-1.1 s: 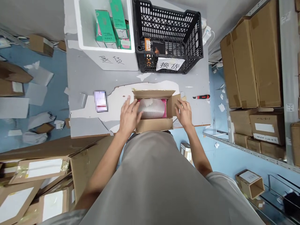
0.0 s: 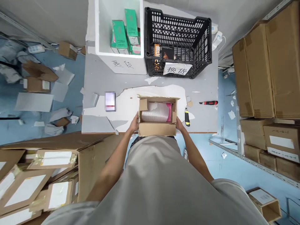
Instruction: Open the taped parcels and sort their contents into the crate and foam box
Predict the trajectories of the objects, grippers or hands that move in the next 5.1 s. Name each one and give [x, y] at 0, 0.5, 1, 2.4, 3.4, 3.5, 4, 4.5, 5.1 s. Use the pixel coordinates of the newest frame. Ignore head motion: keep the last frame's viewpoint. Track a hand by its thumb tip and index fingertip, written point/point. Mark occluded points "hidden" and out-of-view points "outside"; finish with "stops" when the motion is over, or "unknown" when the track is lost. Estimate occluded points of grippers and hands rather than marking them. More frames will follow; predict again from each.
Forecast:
open cardboard box with white label: [157, 116] [155, 105] [152, 107] [152, 109] hidden hidden [155, 55] [157, 74] [158, 81]
pink children's book: [165, 112] [165, 112] [165, 112] [165, 112] [165, 112] [165, 112] [165, 112] [165, 112] [153, 124]
right hand: [169, 121]/[170, 114] [172, 115]/[170, 113] [168, 117]/[169, 114] [174, 115]/[171, 120] [204, 120]/[204, 120] [205, 118]/[207, 119] [177, 91]/[178, 90] [171, 95]/[173, 91] [169, 117]/[170, 118]

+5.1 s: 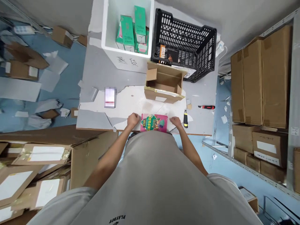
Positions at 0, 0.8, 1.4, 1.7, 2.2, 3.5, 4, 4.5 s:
pink children's book: [154, 123] [161, 118] [162, 102] [161, 105] [173, 111] [165, 113] [165, 110] [161, 122]
left hand: [141, 116]/[140, 116] [145, 104]/[143, 100] [154, 109]/[155, 107] [158, 111]/[157, 109] [161, 115]/[153, 101] [149, 105]/[146, 98] [150, 115]/[146, 107] [145, 112]/[141, 109]
right hand: [168, 117]/[169, 118] [179, 119]/[178, 116] [175, 115]/[172, 112] [169, 116]/[176, 102] [174, 109]/[171, 107] [176, 110]/[171, 108] [173, 111]/[170, 108] [174, 118]/[173, 113]

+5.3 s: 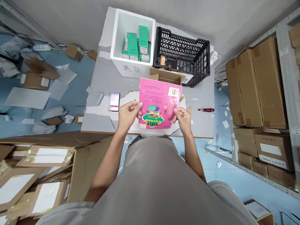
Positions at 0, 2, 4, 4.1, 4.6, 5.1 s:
pink children's book: [158, 104] [136, 108] [180, 64] stops
white foam wrapping sheet: [155, 132] [155, 132] [155, 118] [154, 119] [158, 120] [175, 101]
left hand: [144, 102]/[141, 106] [145, 109]/[145, 107] [149, 119]/[145, 113] [150, 118]/[146, 114] [155, 123]/[151, 123] [164, 105]/[165, 108]
right hand: [174, 108]/[174, 114] [142, 119]/[138, 118] unknown

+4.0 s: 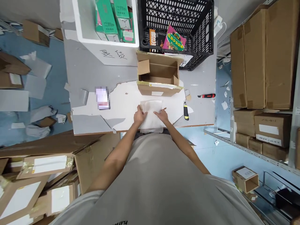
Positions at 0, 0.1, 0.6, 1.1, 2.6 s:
open cardboard box with white label: [159, 76] [159, 76] [159, 76] [159, 76] [159, 84]
white foam wrapping sheet: [151, 114] [151, 115] [153, 115] [164, 100] [180, 51]
left hand: [146, 112]/[140, 106] [146, 111]/[141, 107] [152, 116]/[149, 117] [161, 101]/[162, 102] [151, 89]/[147, 78]

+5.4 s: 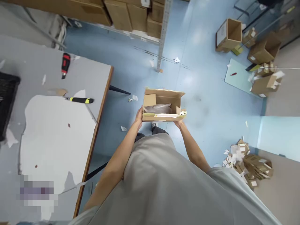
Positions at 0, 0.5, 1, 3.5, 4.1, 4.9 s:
open cardboard box with white label: [163, 106] [192, 104] [192, 104] hidden hidden hidden
taped parcel with long white label: hidden hidden hidden outside [31, 204] [33, 171]
right hand: [174, 109]/[169, 110] [201, 120]/[194, 119] [142, 116]/[143, 117] outside outside/[5, 217] outside/[71, 221]

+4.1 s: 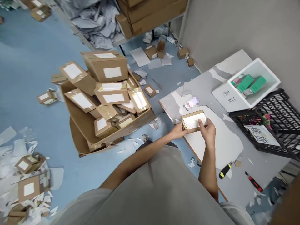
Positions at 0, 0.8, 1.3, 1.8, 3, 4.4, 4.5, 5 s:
taped parcel with long white label: [194, 120] [204, 123] stops
small parcel with yellowish tape: [107, 112] [107, 112] [107, 112] [104, 114] [244, 145] [209, 136] stops
taped parcel with wide white label: [112, 93] [112, 93] [112, 93] [112, 93] [112, 93] [116, 108] [116, 107] [113, 117]
left hand: [192, 132]/[190, 123] [146, 126]/[145, 125] unknown
right hand: [199, 119]/[201, 119] [166, 124]/[166, 120] [117, 120]/[120, 116] [106, 117]/[111, 114] [226, 158]/[235, 157] [122, 104]/[129, 98] [122, 101]/[131, 96] [111, 112]/[121, 103]

